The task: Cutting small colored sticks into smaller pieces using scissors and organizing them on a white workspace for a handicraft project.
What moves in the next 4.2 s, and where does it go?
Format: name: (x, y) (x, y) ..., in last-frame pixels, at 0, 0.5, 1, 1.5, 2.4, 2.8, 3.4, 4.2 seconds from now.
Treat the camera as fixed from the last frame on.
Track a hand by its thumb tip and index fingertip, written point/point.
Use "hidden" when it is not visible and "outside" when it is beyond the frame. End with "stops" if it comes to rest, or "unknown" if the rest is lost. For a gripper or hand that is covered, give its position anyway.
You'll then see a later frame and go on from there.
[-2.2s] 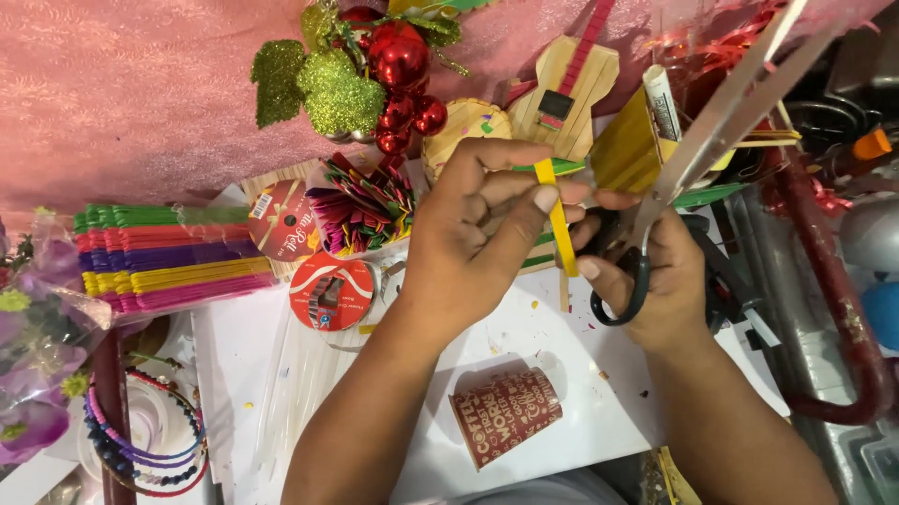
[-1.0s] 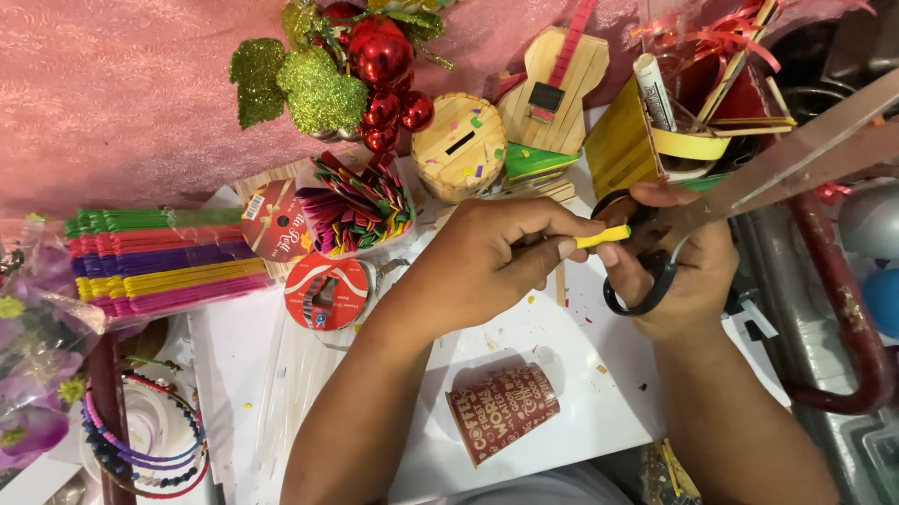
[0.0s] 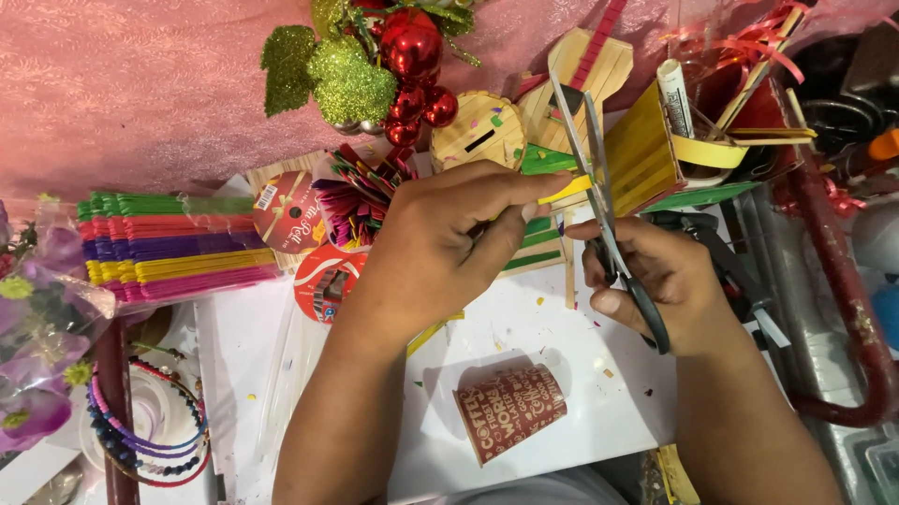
black-handled scissors: (604, 227) (605, 228) (606, 229) (599, 221) (661, 189) (670, 198) (658, 195) (647, 195)
yellow craft stick: (551, 196) (551, 196) (551, 196) (552, 196) (552, 198) (559, 242) hidden hidden
green craft stick: hidden hidden hidden hidden (567, 205) (561, 248) (551, 258) (551, 258)
left hand: (519, 208)/(564, 182) (518, 211)/(562, 183) (520, 210)/(563, 183) (515, 209)/(558, 186) (539, 213)/(551, 209) (527, 252)/(539, 250) (522, 253)/(527, 250) (519, 239)/(518, 232)
right hand: (595, 299)/(576, 235) (595, 300)/(576, 239) (596, 300)/(574, 241) (584, 289)/(576, 245) (605, 262)/(617, 213) (619, 253)/(630, 203) (604, 251)/(616, 204) (598, 255)/(610, 207)

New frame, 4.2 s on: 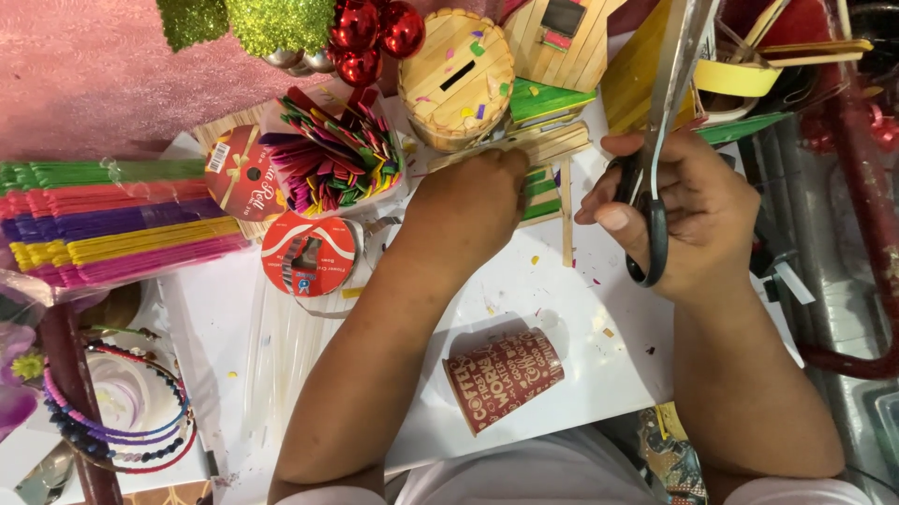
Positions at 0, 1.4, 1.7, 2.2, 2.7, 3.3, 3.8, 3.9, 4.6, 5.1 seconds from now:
black-handled scissors: (657, 133) (646, 153) (637, 153) (606, 165) (691, 128) (800, 143) (809, 130) (802, 129) (771, 127) (756, 141)
yellow craft stick: hidden (510, 122) (502, 119) (527, 186) (562, 145) (576, 146) (585, 154) (588, 156) (580, 178) (599, 182)
green craft stick: (538, 187) (537, 159) (532, 155) (536, 179) (568, 139) (589, 140) (599, 149) (602, 153) (525, 182) (649, 170)
left hand: (509, 192)/(507, 184) (543, 108)/(575, 158) (523, 107)/(593, 139) (489, 103)/(554, 145) (555, 115)/(586, 110) (544, 139)/(554, 116) (555, 160)/(567, 143) (560, 162)/(569, 145) (553, 191)/(569, 171) (583, 188)/(615, 174)
right hand: (598, 209)/(612, 151) (557, 230)/(592, 161) (553, 238)/(596, 164) (539, 242)/(565, 171) (594, 202)/(623, 141) (681, 169)/(737, 115) (686, 161)/(756, 93) (678, 162)/(746, 95) (653, 166)/(707, 114) (640, 182)/(691, 123)

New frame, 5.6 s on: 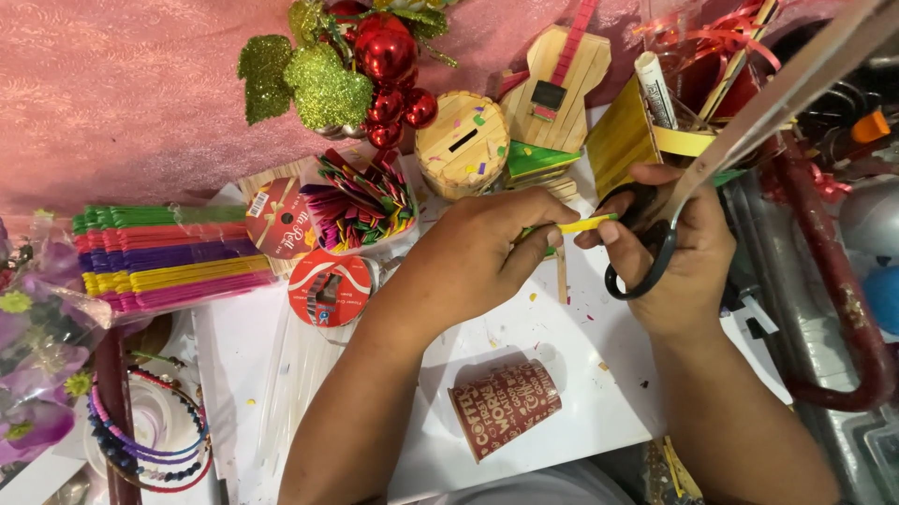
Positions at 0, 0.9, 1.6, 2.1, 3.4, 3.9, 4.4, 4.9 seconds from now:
black-handled scissors: (694, 180) (688, 179) (682, 179) (669, 187) (567, 222) stops
yellow craft stick: (567, 227) (566, 231) (568, 238) (573, 229) (498, 199) stops
green craft stick: (607, 216) (602, 221) (598, 220) (596, 219) (537, 178) (535, 178) hidden hidden
left hand: (551, 234)/(569, 227) (548, 238)/(566, 229) (552, 240)/(561, 236) (558, 233)/(565, 234) (504, 205)/(511, 190) (501, 206)/(510, 187) (503, 207)/(514, 185) (501, 208)/(511, 193)
right hand: (605, 225)/(641, 181) (601, 229)/(632, 182) (599, 227)/(631, 178) (591, 227)/(623, 181) (567, 295)/(548, 238) (565, 296)/(547, 240) stops

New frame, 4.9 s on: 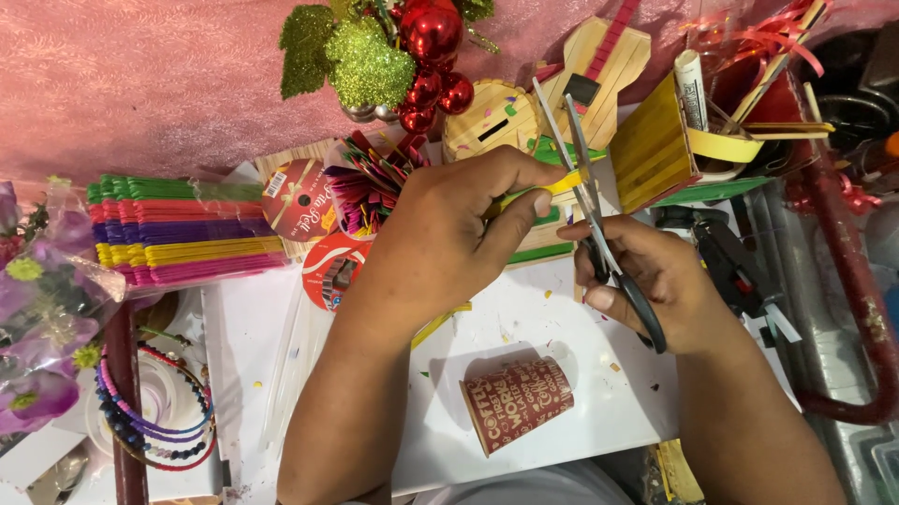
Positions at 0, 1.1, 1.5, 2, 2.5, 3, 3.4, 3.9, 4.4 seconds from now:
black-handled scissors: (591, 219) (594, 220) (591, 221) (628, 196) (687, 188) (726, 196) (679, 180) (612, 210) (610, 214)
yellow craft stick: (539, 191) (539, 197) (539, 197) (556, 188) (575, 195) (576, 215) (602, 200) (582, 166) (580, 173)
green craft stick: hidden hidden hidden hidden hidden (662, 224) (632, 197) hidden hidden
left hand: (542, 200)/(552, 185) (539, 205)/(552, 188) (532, 206)/(547, 202) (552, 195)/(591, 142) (567, 176)/(546, 150) (550, 221)/(574, 137) (568, 216)/(611, 183) (534, 188)/(584, 152) (532, 194)/(583, 160)
right hand: (588, 295)/(568, 239) (593, 296)/(572, 242) (590, 296)/(570, 244) (597, 264)/(596, 219) (608, 246)/(629, 191) (637, 222)/(685, 180) (614, 238)/(640, 190) (599, 282)/(582, 223) (603, 288)/(578, 231)

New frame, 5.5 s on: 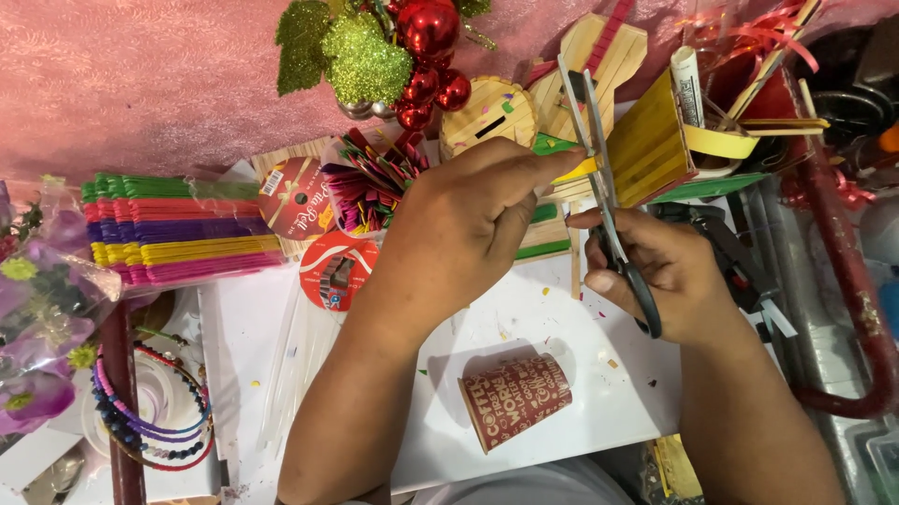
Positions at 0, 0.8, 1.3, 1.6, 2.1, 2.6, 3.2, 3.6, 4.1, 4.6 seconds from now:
black-handled scissors: (604, 208) (663, 177) (643, 187) (650, 185) (664, 183) (674, 181) (688, 182) (702, 187) (661, 184) (660, 177)
yellow craft stick: (572, 171) (567, 237) (554, 237) (549, 215) (557, 223) (543, 183) (542, 186) (539, 176) (564, 216) (575, 227)
green craft stick: hidden hidden hidden hidden hidden (596, 196) (603, 205) (606, 205) (583, 223) (581, 217)
left hand: (529, 193)/(574, 159) (549, 241)/(551, 238) (530, 240)/(535, 246) (510, 214)/(521, 199) (518, 226)/(529, 215) (600, 184)/(584, 184) (617, 191)/(583, 203) (589, 171)/(603, 193) (563, 171)/(610, 181) (577, 174)/(622, 180)
right hand: (589, 281)/(578, 226) (612, 232)/(623, 188) (598, 242)/(610, 191) (602, 241)/(615, 192) (608, 235)/(624, 187) (599, 235)/(621, 187) (615, 241)/(628, 192) (619, 241)/(640, 195) (591, 252)/(605, 205) (589, 246)/(605, 194)

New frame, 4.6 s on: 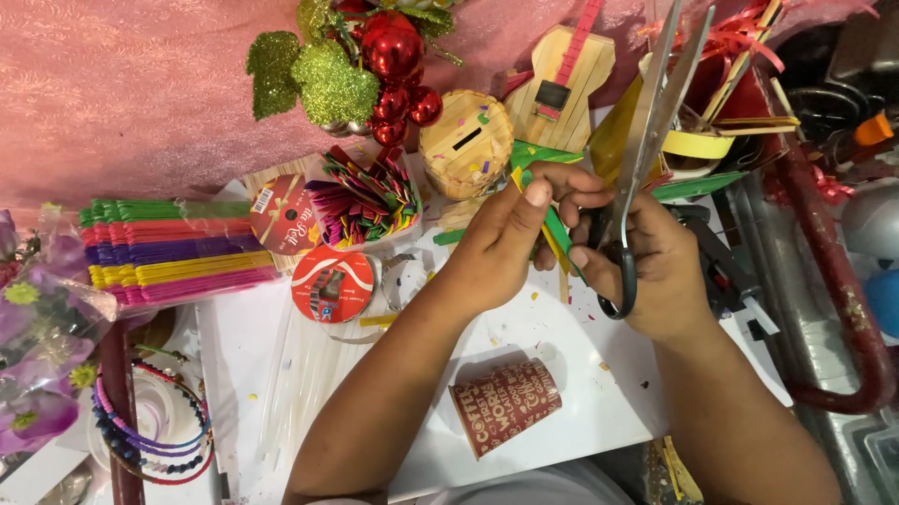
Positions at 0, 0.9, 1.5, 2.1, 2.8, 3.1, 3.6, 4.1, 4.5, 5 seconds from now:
black-handled scissors: (629, 182) (679, 181) (691, 178) (712, 185) (714, 181) (708, 181) (699, 181) (664, 186) (651, 186) (655, 185)
yellow craft stick: (548, 234) (552, 189) (556, 186) (547, 178) (559, 181) (556, 182) (560, 188) (538, 190) stops
green craft stick: (553, 224) (559, 185) (554, 180) (549, 174) (555, 179) (558, 181) (562, 184) (539, 184) hidden hidden
left hand: (542, 184)/(590, 187) (525, 168)/(560, 173) (540, 179)/(502, 133) (518, 168)/(476, 138) (524, 174)/(498, 144) (526, 172)/(492, 148) (507, 169)/(495, 150) (485, 157)/(524, 157) (502, 161)/(536, 147) (499, 159)/(539, 152)
right hand: (565, 252)/(578, 201) (600, 225)/(625, 179) (605, 223)/(632, 176) (620, 220)/(654, 180) (630, 214)/(658, 177) (622, 218)/(651, 179) (618, 220)/(644, 178) (587, 228)/(612, 191) stops

